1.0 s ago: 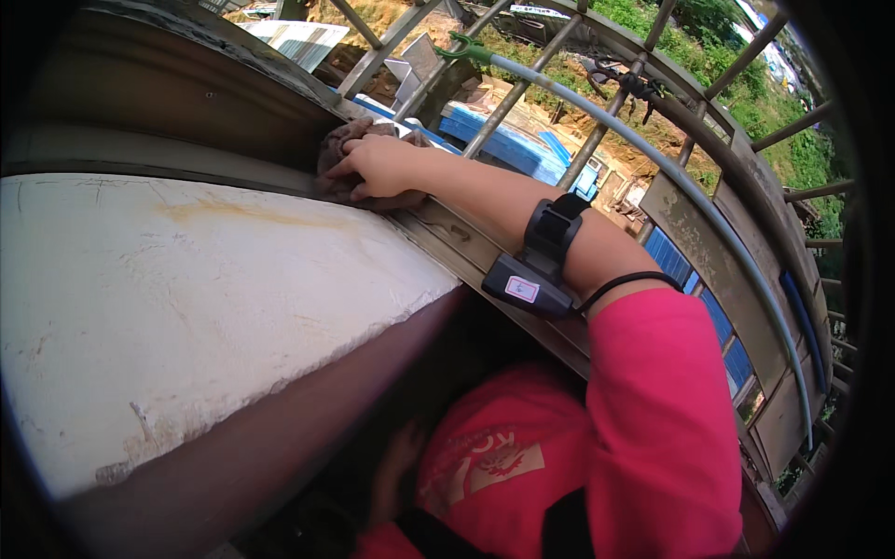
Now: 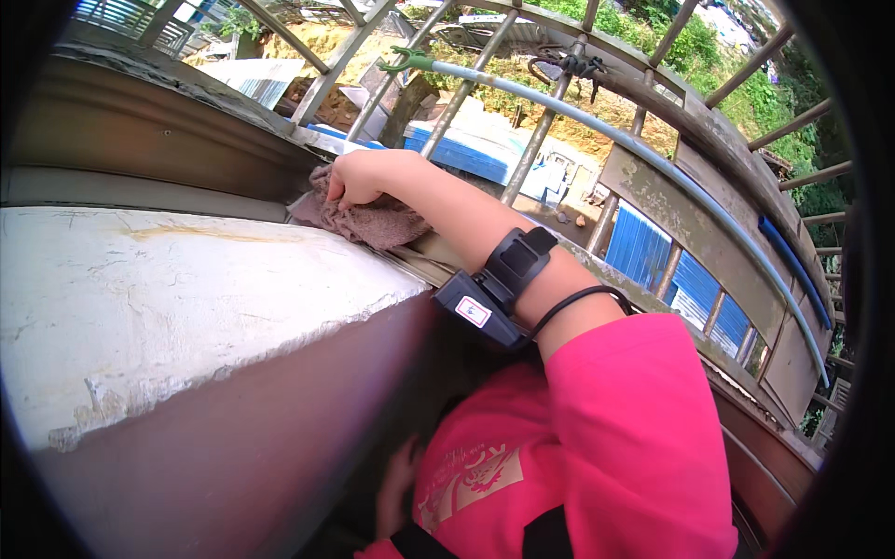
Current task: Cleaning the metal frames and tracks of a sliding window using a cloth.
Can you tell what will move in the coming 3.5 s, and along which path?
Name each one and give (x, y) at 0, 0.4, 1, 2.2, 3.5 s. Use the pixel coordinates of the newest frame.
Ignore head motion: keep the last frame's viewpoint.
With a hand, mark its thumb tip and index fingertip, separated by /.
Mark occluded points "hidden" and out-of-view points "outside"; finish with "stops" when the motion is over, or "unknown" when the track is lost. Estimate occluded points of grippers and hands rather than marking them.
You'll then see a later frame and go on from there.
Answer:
brown cleaning cloth: (361, 212) (284, 131) (313, 204) (328, 200) (594, 258)
left hand: (424, 449)/(417, 435) (435, 437)/(429, 421) (482, 334)/(481, 300) (485, 341)/(481, 306) (557, 253)/(573, 205)
right hand: (345, 208)/(329, 202) (274, 118)/(252, 85) (330, 213)/(316, 193) (345, 194)/(339, 189) (644, 266)/(643, 220)

